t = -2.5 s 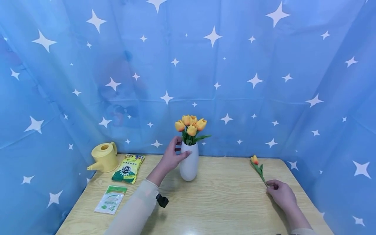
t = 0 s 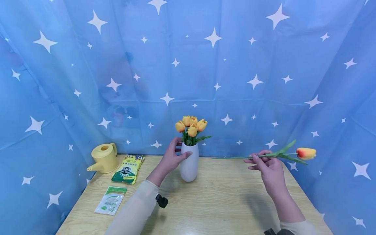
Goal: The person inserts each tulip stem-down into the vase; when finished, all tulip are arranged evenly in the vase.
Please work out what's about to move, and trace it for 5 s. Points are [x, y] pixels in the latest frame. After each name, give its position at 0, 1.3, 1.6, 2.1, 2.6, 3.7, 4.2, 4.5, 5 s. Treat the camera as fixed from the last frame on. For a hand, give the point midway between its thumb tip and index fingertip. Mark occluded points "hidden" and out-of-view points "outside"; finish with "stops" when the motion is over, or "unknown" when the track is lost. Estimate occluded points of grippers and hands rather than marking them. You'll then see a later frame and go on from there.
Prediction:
yellow-orange tulip with green stem: [271, 155] [258, 130] [248, 126] [226, 126] [218, 129] [200, 133] [196, 136] [195, 138] [195, 139]
right hand: [259, 156] [239, 133] [231, 131] [213, 135] [206, 138] [205, 133] [201, 141] [198, 143] [198, 145]

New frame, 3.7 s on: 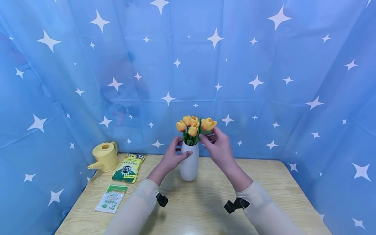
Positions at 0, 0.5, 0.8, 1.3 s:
yellow-orange tulip with green stem: [201, 133] [197, 136] [196, 138] [195, 139]
right hand: [205, 133] [201, 141] [199, 143] [198, 145]

